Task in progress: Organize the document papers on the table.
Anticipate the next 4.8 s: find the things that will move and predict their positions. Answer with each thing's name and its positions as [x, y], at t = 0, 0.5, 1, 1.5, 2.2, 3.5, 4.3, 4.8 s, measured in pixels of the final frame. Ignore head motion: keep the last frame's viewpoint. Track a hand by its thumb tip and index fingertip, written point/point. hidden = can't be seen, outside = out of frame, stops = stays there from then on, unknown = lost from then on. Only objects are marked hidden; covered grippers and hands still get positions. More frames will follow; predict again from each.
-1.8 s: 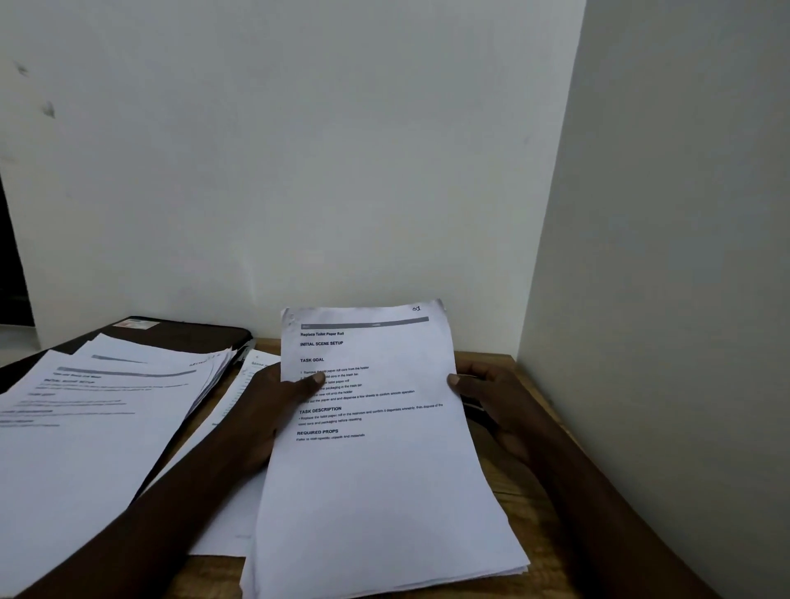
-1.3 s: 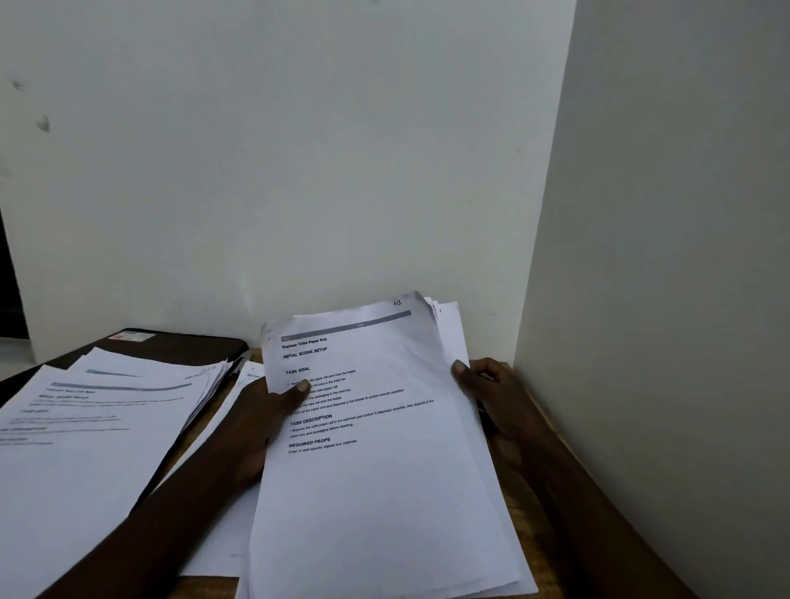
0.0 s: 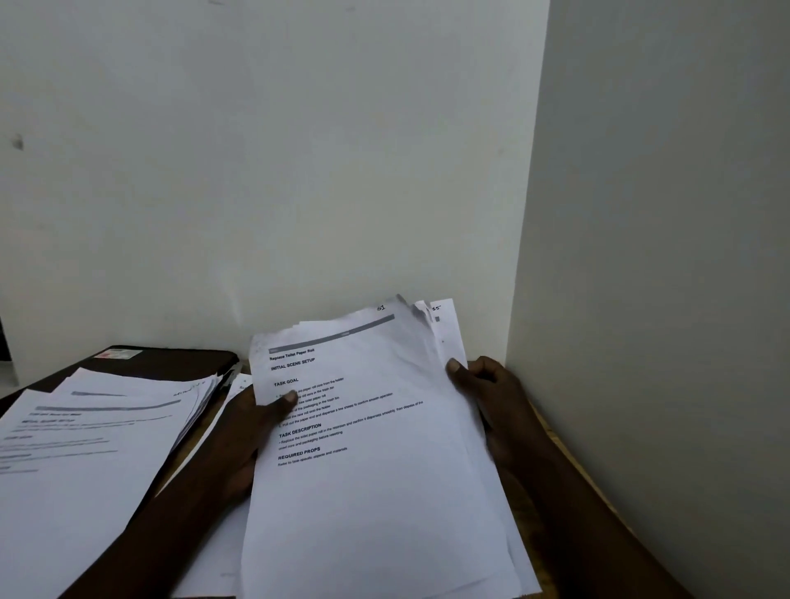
stack of printed papers: [373, 455] [365, 452] [368, 454] [366, 452] [364, 451] [365, 448] [379, 467] [281, 405]
printed paper sheet: hidden hidden hidden hidden hidden hidden [450, 341] [491, 343]
left hand: [297, 397]/[309, 376] [290, 393]/[295, 367] [293, 396]/[301, 372] [290, 393]/[298, 369] [288, 391]/[294, 369] [286, 387]/[294, 360] [307, 400]/[321, 381] [218, 369]/[219, 355]
right hand: [444, 366]/[472, 385] [447, 359]/[447, 347] [430, 375]/[450, 392] [445, 360]/[455, 378] [453, 365]/[466, 349] [444, 366]/[446, 374] [468, 351]/[474, 359] [582, 273]/[565, 260]

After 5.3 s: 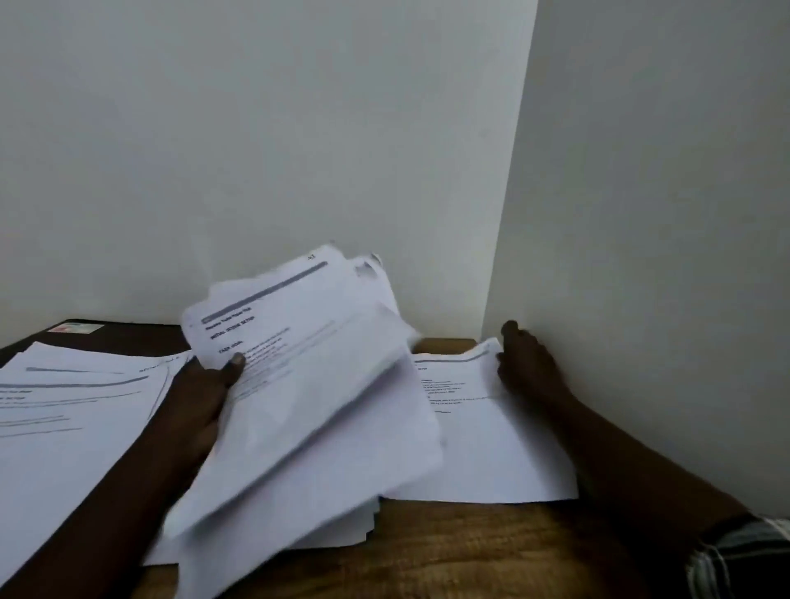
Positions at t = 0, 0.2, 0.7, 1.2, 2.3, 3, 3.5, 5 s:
stack of printed papers: [302, 395] [331, 408] [339, 419] [338, 426] [234, 367] [319, 411] [322, 424] [332, 434]
printed paper sheet: hidden hidden hidden hidden [469, 422] [475, 442] stops
left hand: [242, 346]/[245, 334] [252, 349]/[248, 332] [266, 352]/[267, 337] [274, 352]/[279, 341] [197, 343]/[208, 344] [244, 351]/[244, 333] [255, 357]/[260, 344] [266, 362]/[274, 346]
right hand: [505, 360]/[508, 343] [440, 315]/[450, 318] [420, 337]/[421, 321] [424, 355]/[447, 323] [504, 345]/[504, 348] [404, 318]/[393, 338] [407, 363]/[402, 343] [430, 345]/[428, 340]

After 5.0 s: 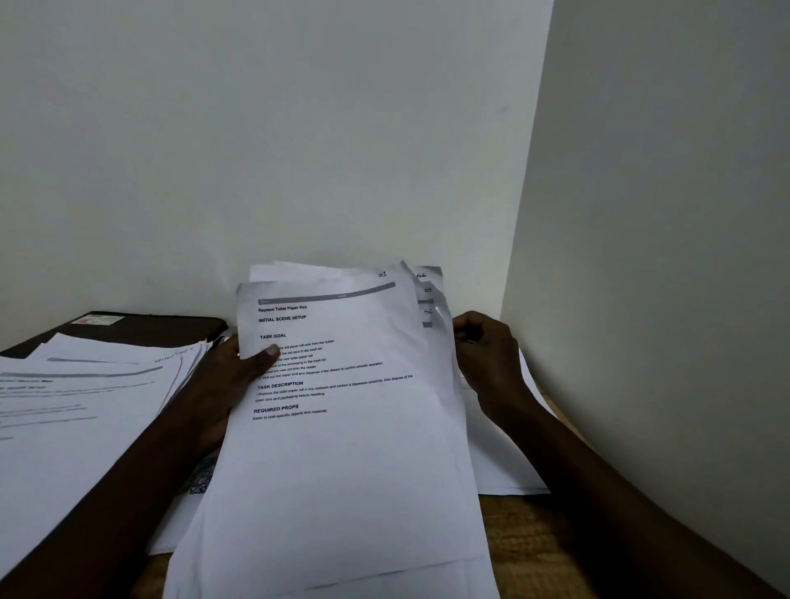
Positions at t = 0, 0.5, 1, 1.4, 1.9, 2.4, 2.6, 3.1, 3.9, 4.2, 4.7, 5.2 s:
stack of printed papers: [342, 426] [296, 386] [276, 393] [294, 396] [316, 407] [320, 419] [324, 432] [327, 436] [335, 448] [316, 427] [251, 384] [309, 408]
printed paper sheet: hidden [485, 375] [477, 417] [492, 425] [487, 440] [487, 440] [487, 440] [487, 440] [487, 440] [487, 440] hidden hidden
printed paper sheet: hidden hidden hidden hidden hidden hidden hidden hidden [429, 313] [471, 364] [495, 390] [483, 428]
left hand: [275, 352]/[284, 336] [220, 336]/[224, 323] [224, 338]/[227, 335] [231, 346]/[228, 329] [247, 348]/[250, 336] [254, 349]/[257, 335] [269, 356]/[279, 340] [283, 372]/[293, 346] [296, 381]/[304, 358] [264, 362]/[272, 337] [215, 342]/[234, 325] [242, 349]/[244, 333]
right hand: [443, 335]/[441, 330] [533, 337]/[533, 329] [521, 355]/[513, 339] [427, 385]/[442, 358] [435, 323]/[416, 345] [431, 341]/[416, 342] [418, 342]/[398, 339] [432, 323]/[413, 327] [442, 337]/[445, 326] [548, 290]/[537, 279] [528, 299]/[519, 295] [499, 330]/[500, 295]

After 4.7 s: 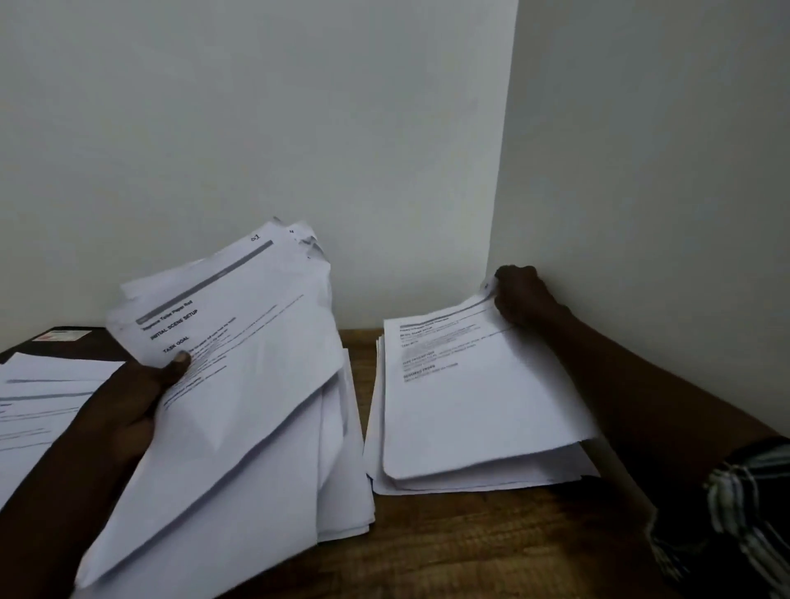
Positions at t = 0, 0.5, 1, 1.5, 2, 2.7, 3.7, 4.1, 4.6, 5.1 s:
stack of printed papers: [228, 395] [291, 416] [309, 427] [309, 431] [296, 415] [287, 413] [316, 400] [292, 391] [276, 388] [286, 396]
printed paper sheet: [475, 389] [465, 428] [465, 428] [465, 428] hidden hidden hidden hidden hidden hidden
printed paper sheet: hidden hidden hidden [375, 286] [457, 356] [462, 400] [509, 439] hidden hidden hidden
printed paper sheet: hidden hidden hidden hidden hidden hidden [438, 388] [472, 399] [473, 403] [476, 414]
left hand: [188, 353]/[207, 335] [218, 359]/[219, 342] [229, 363]/[233, 341] [241, 365]/[250, 344] [214, 361]/[214, 342] [216, 354]/[210, 345] [232, 363]/[237, 339] [219, 359]/[219, 332] [210, 359]/[212, 333] [219, 361]/[223, 336]
right hand: [507, 293]/[498, 290] [479, 326]/[480, 290] [395, 325]/[373, 340] [385, 354]/[391, 350] [506, 316]/[502, 303] [498, 352]/[493, 328] [426, 318]/[427, 340] [489, 345]/[500, 334] [393, 387]/[412, 356] [412, 326]/[397, 345]

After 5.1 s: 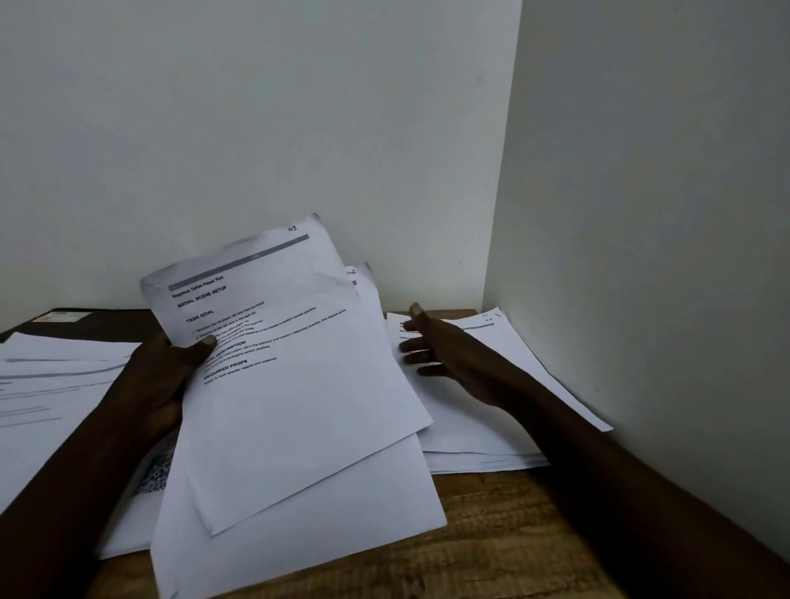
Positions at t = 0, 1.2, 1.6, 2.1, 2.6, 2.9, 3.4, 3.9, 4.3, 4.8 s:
stack of printed papers: [284, 377] [289, 379] [336, 375] [449, 394] [457, 400] [458, 398] [475, 399] [473, 398] [476, 399] [446, 321]
printed paper sheet: hidden [468, 389] [486, 387] hidden hidden hidden hidden hidden hidden hidden
left hand: [216, 341]/[221, 316] [223, 345]/[233, 329] [260, 332]/[267, 321] [382, 332]/[376, 323] [403, 327]/[384, 326] [397, 329]/[390, 331] [401, 335]/[401, 334] [408, 332]/[405, 326] [417, 341]/[423, 339] [398, 311]/[398, 293]
right hand: [411, 307]/[396, 327] [516, 342]/[512, 331] [510, 292]/[496, 282] [479, 315]/[476, 319] [507, 337]/[491, 333] [498, 358]/[501, 370] [490, 358]/[499, 370] [486, 356]/[497, 363] [484, 357]/[495, 362] [475, 290]/[523, 266]

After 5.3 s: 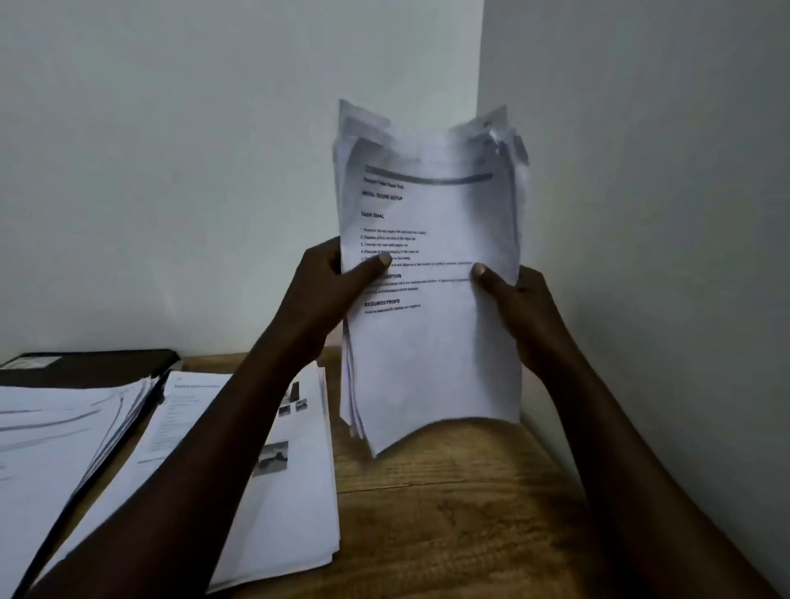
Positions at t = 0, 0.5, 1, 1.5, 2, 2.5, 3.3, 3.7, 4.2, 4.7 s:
stack of printed papers: [430, 278] [431, 310] [433, 306] [448, 327] [411, 456] [402, 490] [397, 478] [385, 462] stops
left hand: [386, 259]/[388, 247] [386, 237]/[381, 222] [392, 271]/[392, 256] [392, 282]/[395, 271] [332, 352]/[342, 337] [323, 371]/[327, 355] [332, 380]/[346, 372] [316, 371]/[328, 361] [325, 375]/[334, 361] [324, 374]/[334, 361]
right hand: [475, 261]/[474, 266] [474, 219]/[486, 202] [486, 224]/[484, 178] [531, 169]/[516, 160] [446, 326]/[438, 325] [435, 345]/[427, 342] [451, 341]/[445, 329] [427, 336]/[419, 331] [439, 327]/[430, 324] [449, 330]/[438, 326]

